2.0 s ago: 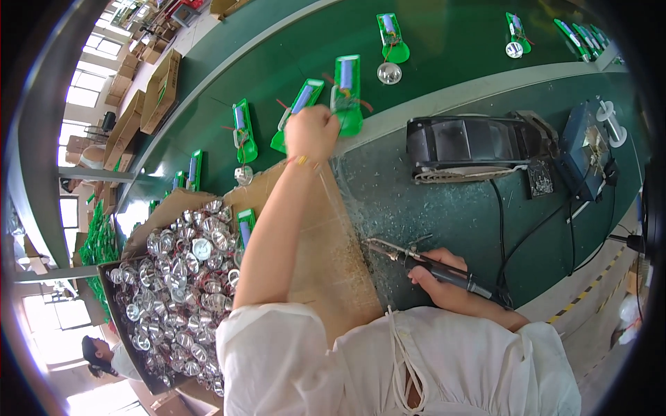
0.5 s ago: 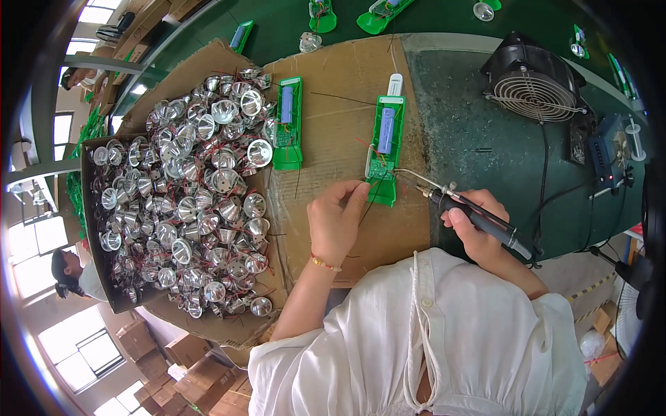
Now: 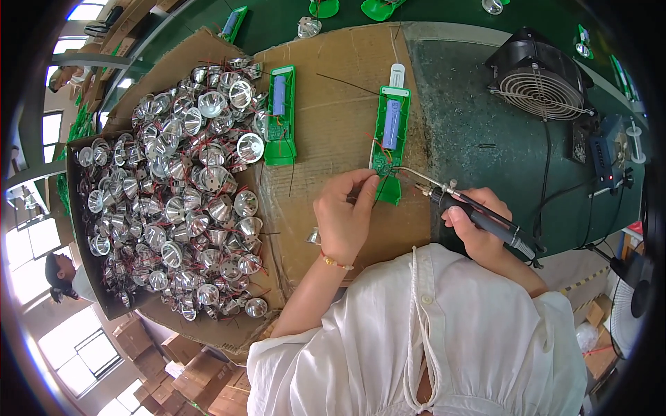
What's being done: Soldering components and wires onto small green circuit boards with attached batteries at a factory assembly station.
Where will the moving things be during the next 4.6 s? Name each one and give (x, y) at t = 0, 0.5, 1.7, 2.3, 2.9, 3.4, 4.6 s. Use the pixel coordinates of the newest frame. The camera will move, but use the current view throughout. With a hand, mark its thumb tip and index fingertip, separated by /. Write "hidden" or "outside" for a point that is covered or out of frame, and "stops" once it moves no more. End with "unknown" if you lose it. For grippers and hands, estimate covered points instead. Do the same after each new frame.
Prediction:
soldering iron: (473, 213) (473, 215) (467, 205) (481, 203) (513, 200) (510, 195) (478, 179)
green housing with battery: (389, 144) (391, 144) (390, 144) (391, 142) (368, 155) (358, 183) (441, 207)
silver reflector with wires: hidden hidden hidden hidden (352, 223) (322, 260) hidden
left hand: (371, 177)/(368, 174) (370, 175)/(365, 163) (371, 183)/(364, 165) (372, 179)/(363, 162) (381, 148)/(357, 122) (373, 176)/(351, 157) (437, 223)/(439, 181)
right hand: (451, 208)/(454, 198) (448, 209)/(453, 199) (448, 194)/(449, 187) (465, 194)/(467, 186) (503, 186)/(501, 180) (497, 183)/(497, 177) (471, 164)/(454, 153)

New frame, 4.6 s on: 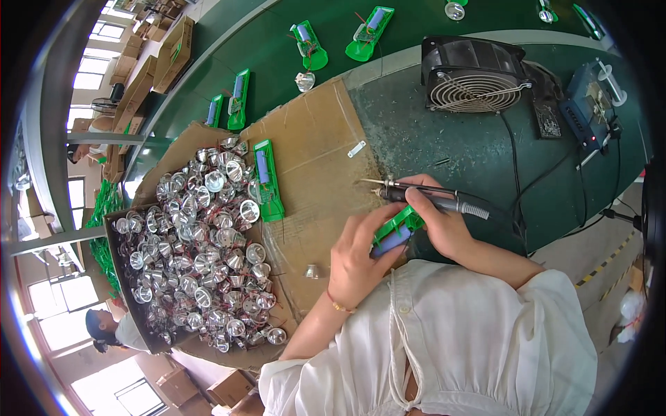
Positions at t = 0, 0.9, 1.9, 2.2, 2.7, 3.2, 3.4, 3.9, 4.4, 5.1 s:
soldering iron: (427, 198) (447, 176) (468, 191) (471, 194) (474, 194) (473, 194) (473, 200) (471, 200) (462, 186) (452, 225)
green housing with battery: (393, 231) (360, 217) (352, 214) (352, 214) (352, 214) (322, 158) (295, 82) (303, 62) stops
green housing with battery: (369, 33) (369, 33) (369, 33) (369, 33) (369, 33) (369, 33) (369, 33) (398, 30) (347, 186) (352, 192)
silver reflector with wires: hidden (361, 279) (360, 274) (360, 274) (360, 274) (337, 218) (309, 134) (296, 90) stops
silver reflector with wires: (312, 271) (312, 271) (312, 271) (312, 271) (312, 271) (312, 271) (312, 271) hidden hidden (345, 266)
small white plastic piece: (356, 149) (356, 149) (349, 172) (351, 170) hidden hidden hidden hidden hidden hidden
left hand: (401, 244)/(388, 209) (369, 211)/(355, 213) (337, 173)/(339, 165) (343, 172)/(342, 163) (327, 162)/(314, 159) (333, 183)/(306, 153) (305, 102)/(281, 84) (380, 34)/(370, 39) (336, 217)/(333, 218) (333, 253)/(329, 252)
right hand: (412, 188)/(401, 180) (438, 172)/(428, 157) (461, 184)/(450, 170) (464, 186)/(454, 171) (465, 184)/(456, 170) (464, 190)/(455, 171) (459, 195)/(455, 176) (459, 197)/(454, 179) (465, 187)/(455, 172) (441, 226)/(439, 209)

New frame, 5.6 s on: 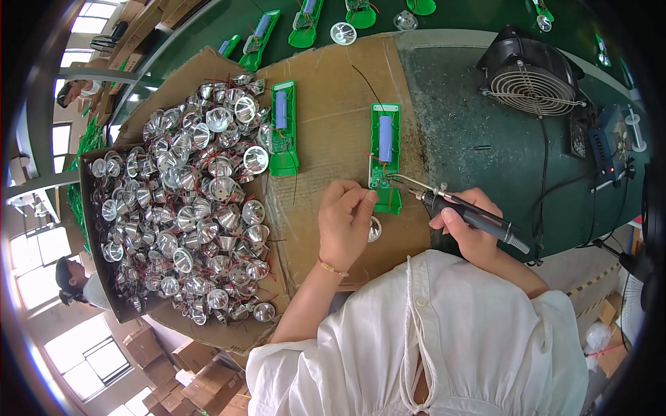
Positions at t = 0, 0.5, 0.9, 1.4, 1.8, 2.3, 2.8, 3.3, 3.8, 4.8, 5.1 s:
soldering iron: (468, 213) (464, 214) (474, 216) (466, 215) (475, 217) (474, 219) (476, 221) (490, 211) (500, 188) (502, 196) (496, 181)
green housing with battery: (385, 157) (385, 157) (385, 157) (385, 157) (385, 157) (385, 157) (385, 157) (388, 157) (378, 133) outside (334, 2)
green housing with battery: (306, 21) (306, 21) (306, 21) (306, 21) (306, 21) (306, 21) (306, 21) (306, 21) (306, 21) (306, 21) (364, 42)
silver reflector with wires: (373, 229) (373, 228) (373, 228) (374, 228) (372, 228) (370, 227) (371, 229) (369, 226) (387, 199) (335, 56) (321, 25)
left hand: (372, 194)/(369, 194) (369, 193)/(369, 197) (369, 192)/(368, 195) (371, 192)/(369, 196) (372, 194)/(368, 197) (379, 197)/(374, 197) (379, 197)/(374, 197) (370, 190)/(364, 190) (364, 171)/(357, 173) (337, 28)/(323, 31) (343, 74)/(338, 80)
right hand: (446, 209)/(448, 200) (441, 204)/(443, 199) (453, 206)/(454, 200) (443, 205)/(445, 200) (454, 209)/(455, 200) (449, 210)/(453, 205) (453, 211)/(456, 205) (470, 197)/(471, 191) (482, 175)/(484, 172) (478, 182)/(483, 177) (480, 171)/(482, 167)

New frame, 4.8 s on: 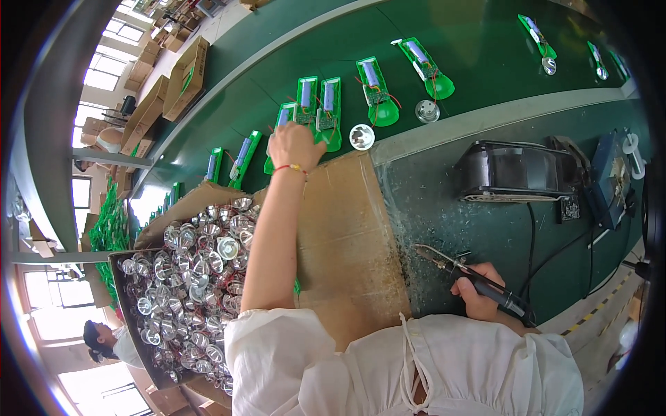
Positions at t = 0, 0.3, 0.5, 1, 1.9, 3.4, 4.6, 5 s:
soldering iron: (483, 286) (477, 273) (480, 266) (479, 294) (444, 325) (443, 321) (451, 321) (449, 320)
green housing with battery: (329, 112) (342, 161) (368, 247) (365, 275) stops
silver reflector with wires: (310, 197) (295, 163) stops
silver reflector with wires: hidden hidden hidden (235, 313) (349, 344) (354, 345) (359, 344) (360, 343)
left hand: (318, 138)/(306, 141) (327, 194)/(324, 199) (354, 288)/(348, 298) (278, 291)/(273, 295) (356, 307)/(354, 306) (363, 301)/(359, 304) (373, 305)/(368, 305) (372, 300)/(369, 301)
right hand: (458, 278)/(465, 270) (461, 267)/(464, 261) (468, 261)/(470, 255) (464, 288)/(466, 280) (423, 323)/(429, 311) (421, 316)/(426, 307) (427, 318)/(433, 308) (427, 317)/(432, 307)

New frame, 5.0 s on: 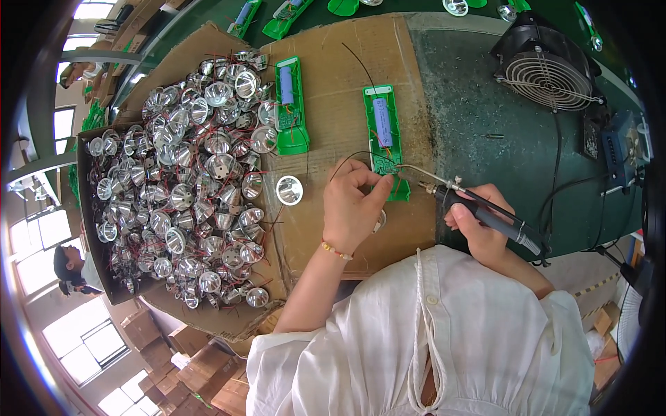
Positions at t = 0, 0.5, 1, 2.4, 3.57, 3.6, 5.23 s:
soldering iron: (482, 213) (497, 207) (513, 191) (514, 185) (489, 220) (489, 220) (480, 211)
green housing with battery: (384, 142) (383, 140) (420, 63) outside stops
silver reflector with wires: (379, 218) (378, 219) (415, 130) (441, 9) stops
left hand: (387, 178)/(381, 181) (384, 176)/(379, 181) (404, 93)/(395, 101) (314, 231)/(312, 229) (383, 188)/(378, 191) (382, 188)/(377, 192) (380, 182)/(374, 189)
right hand: (458, 204)/(462, 194) (475, 197)/(477, 187) (492, 176)/(494, 172) (504, 174)/(502, 166) (458, 211)/(466, 200) (457, 212)/(465, 201) (455, 200)/(459, 194)

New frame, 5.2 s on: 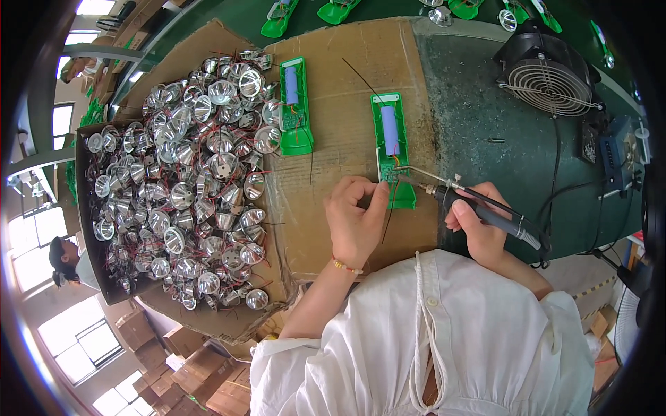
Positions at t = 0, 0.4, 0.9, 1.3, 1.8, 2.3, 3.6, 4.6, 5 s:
soldering iron: (482, 213) (500, 208) (506, 196) (508, 191) (510, 185) (507, 208) (487, 221) (491, 224) (478, 218)
green housing with battery: (392, 150) (392, 146) (397, 12) outside stops
green housing with battery: (339, 9) (339, 9) (339, 9) outside (396, 148) stops
silver reflector with wires: hidden hidden (391, 50) (401, 21) stops
left hand: (383, 183)/(378, 191) (381, 182)/(375, 189) (375, 19)/(369, 20) (356, 15)/outside (389, 205)/(358, 181) (262, 170)/(257, 168) (388, 183)/(381, 184) (366, 192)/(369, 192) (380, 182)/(375, 185)
right hand: (458, 202)/(462, 197) (479, 197)/(482, 188) (484, 182)/(487, 179) unknown

